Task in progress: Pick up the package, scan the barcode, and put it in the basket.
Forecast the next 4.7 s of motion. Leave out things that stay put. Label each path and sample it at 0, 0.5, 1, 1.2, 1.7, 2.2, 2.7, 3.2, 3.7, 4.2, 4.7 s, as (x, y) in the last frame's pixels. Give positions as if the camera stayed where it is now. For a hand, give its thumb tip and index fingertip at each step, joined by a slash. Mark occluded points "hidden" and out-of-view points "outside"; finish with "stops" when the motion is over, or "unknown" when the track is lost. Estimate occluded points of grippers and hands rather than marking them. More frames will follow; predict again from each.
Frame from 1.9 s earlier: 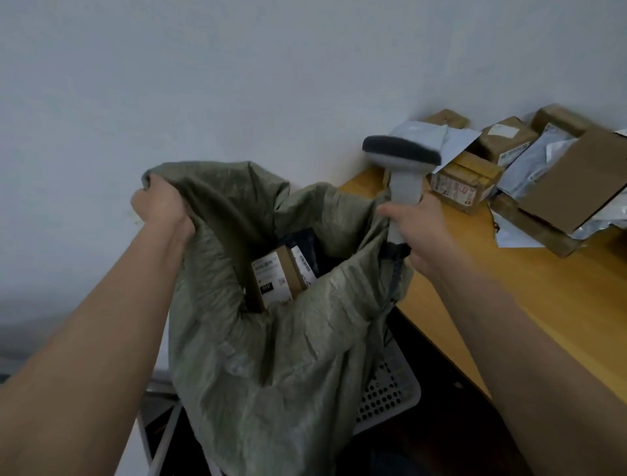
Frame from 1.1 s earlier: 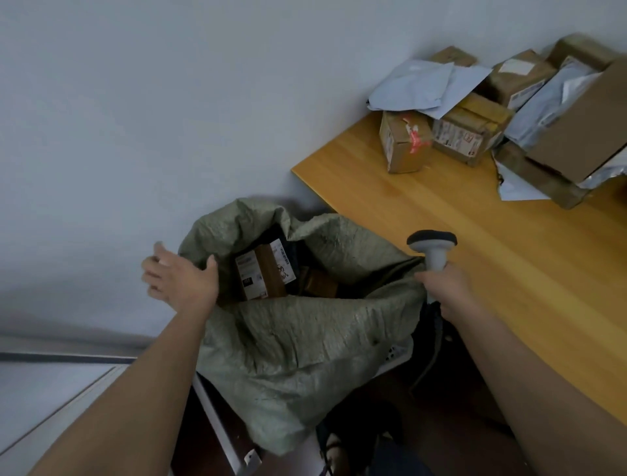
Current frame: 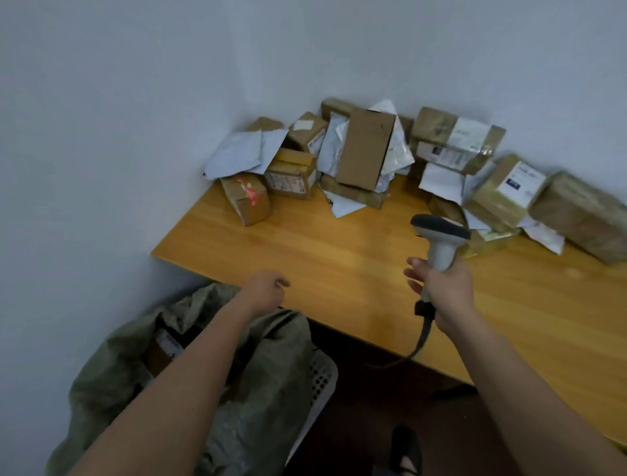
gray barcode scanner: (440, 250) (602, 220) (563, 212) (548, 208) (555, 220) (561, 204) (525, 148) (525, 120) (400, 188) (352, 248) (434, 216)
flat brown box with 010 label: (507, 191) (507, 191) (507, 192) (503, 192) (494, 213) (428, 205) (373, 196) (327, 198) (235, 300) (194, 379) (195, 373)
left hand: (278, 284)/(289, 285) (461, 209)/(459, 204) (490, 201)/(470, 195) (481, 212)/(466, 208) (477, 229)/(470, 228) (431, 234)/(420, 231) (383, 229)/(377, 227) (351, 232)/(339, 229) (238, 301)/(236, 319) (203, 370)/(209, 390) (277, 296)/(274, 299)
right hand: (414, 257)/(426, 248) (573, 219)/(587, 217) (543, 216)/(547, 213) (529, 211)/(530, 209) (533, 224)/(536, 221) (559, 189)/(541, 200) (533, 131)/(507, 148) (537, 97)/(498, 124) (398, 169)/(382, 187) (348, 236)/(337, 253) (430, 206)/(419, 216)

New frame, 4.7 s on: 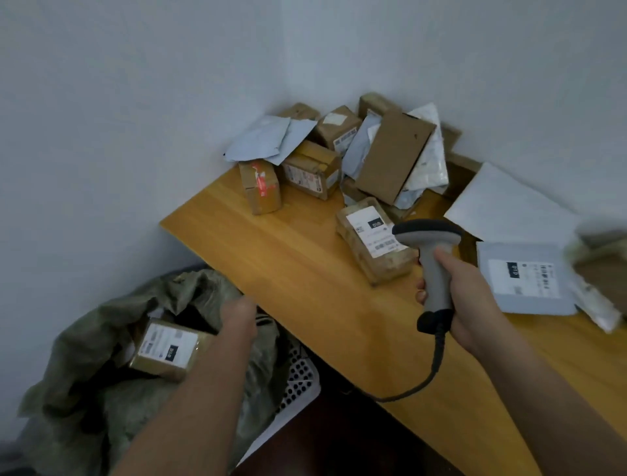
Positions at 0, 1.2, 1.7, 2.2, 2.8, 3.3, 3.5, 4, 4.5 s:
gray barcode scanner: (432, 260) outside (612, 276) (585, 243) (591, 226) (590, 228) (576, 230) (412, 283) (403, 287)
gray-blue mailer with 010 label: (525, 278) (539, 283) (569, 253) (532, 255) (383, 246) (370, 246) (355, 254) (247, 354) (190, 355)
left hand: (251, 301)/(251, 302) (488, 301)/(482, 299) (523, 294)/(516, 285) (458, 276)/(452, 260) (353, 271)/(342, 256) (344, 270)/(331, 256) (332, 278)/(320, 268) (244, 369)/(229, 364) (227, 329)/(206, 360)
right hand: (430, 247)/(415, 255) outside (585, 264)/(585, 266) (552, 250)/(558, 239) (608, 203)/(553, 221) (610, 201)/(551, 217) (593, 200)/(543, 215) (400, 266)/(388, 283) (390, 276)/(385, 290)

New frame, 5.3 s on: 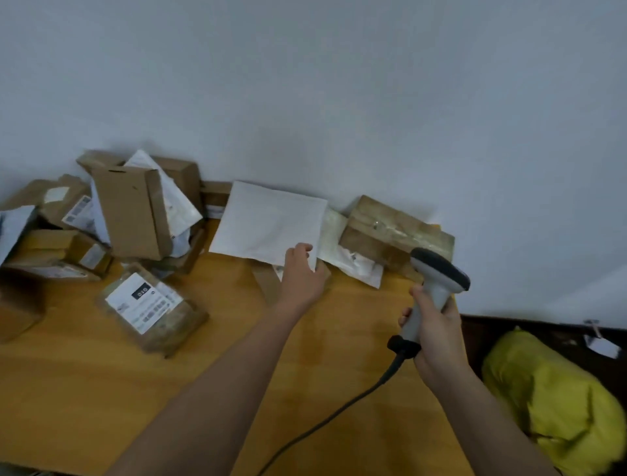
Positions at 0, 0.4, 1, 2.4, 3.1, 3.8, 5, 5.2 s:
gray barcode scanner: (432, 292) (434, 296) (434, 291) (203, 326) outside outside outside outside
long taped cardboard box: (397, 237) (402, 235) (380, 258) (104, 331) outside outside outside outside
left hand: (320, 261)/(312, 246) (369, 218)/(352, 223) (328, 265)/(330, 253) (122, 326)/(106, 329) outside outside outside outside
right hand: (414, 285)/(418, 282) (415, 301)/(420, 287) (417, 294)/(458, 267) (172, 332)/(197, 300) outside outside outside outside

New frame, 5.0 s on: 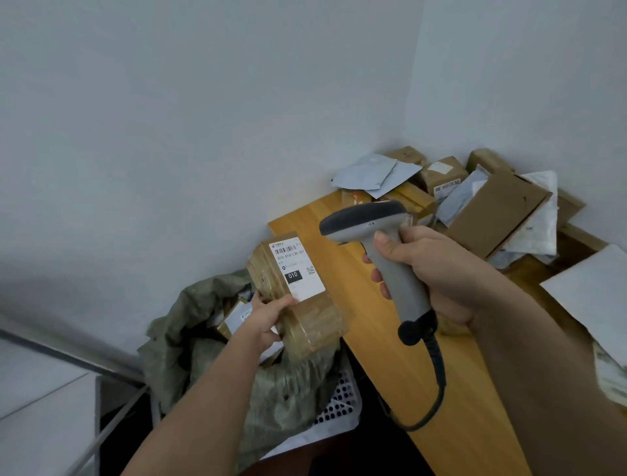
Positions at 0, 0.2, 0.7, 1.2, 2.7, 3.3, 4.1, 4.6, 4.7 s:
gray barcode scanner: (383, 255) (342, 250) (341, 287) (356, 299) (524, 318) (514, 329) (458, 350) (453, 278) (448, 254)
long taped cardboard box: (297, 294) (274, 305) (246, 313) (249, 295) (258, 295) stops
small tape-wrapped box with two labels: (452, 287) (452, 287) (452, 287) (452, 287) (452, 287) (444, 315) (409, 334) (379, 281) (359, 262)
left hand: (300, 300)/(270, 288) (272, 303)/(255, 302) (247, 291)/(240, 310) (251, 291)/(239, 303) (431, 288)/(415, 291) (428, 317)/(417, 310) (409, 343)/(380, 333) (384, 309)/(364, 299) (369, 296)/(336, 281)
right hand: (369, 235)/(361, 249) (331, 234)/(326, 246) (331, 273)/(328, 287) (348, 286)/(345, 300) (501, 313)/(504, 316) (493, 326)/(495, 324) (439, 353)/(443, 345) (441, 261)/(439, 266) (439, 238)/(434, 243)

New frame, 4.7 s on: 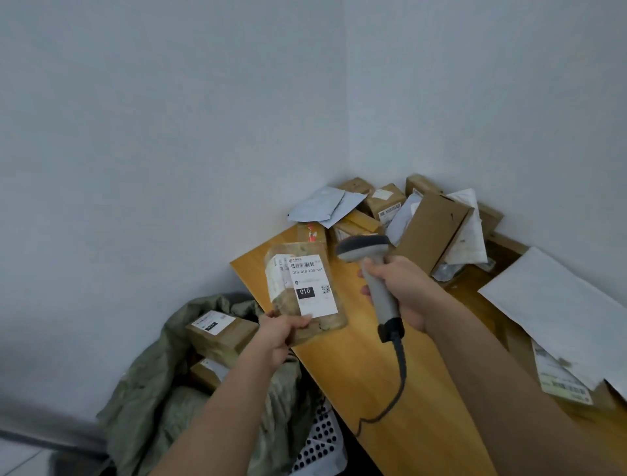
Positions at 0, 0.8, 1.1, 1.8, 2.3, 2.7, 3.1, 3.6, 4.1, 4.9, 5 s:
gray barcode scanner: (372, 273) (329, 235) (317, 257) (259, 322) (240, 332) (265, 314) (415, 296) outside outside (594, 418) (562, 423)
small tape-wrapped box with two labels: (304, 291) (250, 274) (232, 308) (184, 415) (177, 376) (161, 378) (174, 384) stops
large white padded envelope: (558, 312) (558, 312) (558, 312) (558, 312) (558, 312) (558, 312) (558, 312) (535, 310) (525, 314) (447, 367) (434, 382)
left hand: (316, 322)/(289, 312) (267, 305)/(248, 301) (248, 317)/(234, 329) (159, 383)/(158, 408) (179, 371)/(153, 402) (183, 353)/(157, 370) (321, 285)/(303, 278) (514, 291)/(501, 291) (501, 290)/(497, 293) (422, 374)/(414, 371) (415, 394)/(402, 383)
right hand: (361, 260)/(361, 265) (311, 218)/(312, 234) (302, 240)/(299, 249) (243, 315)/(247, 325) (228, 327)/(229, 335) (254, 309)/(255, 316) (402, 286)/(402, 290) (610, 337)/(604, 337) (617, 343)/(613, 343) (590, 387)/(575, 394) (559, 394)/(547, 403)

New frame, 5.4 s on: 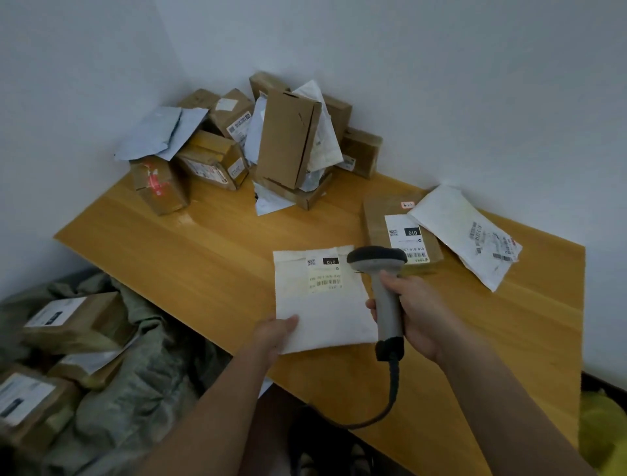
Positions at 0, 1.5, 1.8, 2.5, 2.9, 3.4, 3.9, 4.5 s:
gray barcode scanner: (383, 290) (317, 305) (312, 298) (239, 244) (244, 230) (220, 251) (98, 310) (102, 300)
large white padded envelope: (321, 298) (260, 312) (235, 312) (140, 281) (126, 275) (109, 298) outside outside
left hand: (300, 318)/(292, 320) (272, 335)/(270, 342) (252, 335)/(252, 332) (174, 308)/(172, 298) (164, 301)/(162, 292) (152, 327)/(150, 318) outside (13, 410)/(6, 417)
right hand: (377, 275)/(373, 281) (313, 296)/(310, 303) (303, 289)/(304, 295) (215, 227)/(217, 232) (216, 210)/(220, 221) (192, 234)/(194, 247) (47, 301)/(78, 305) (73, 297)/(90, 304)

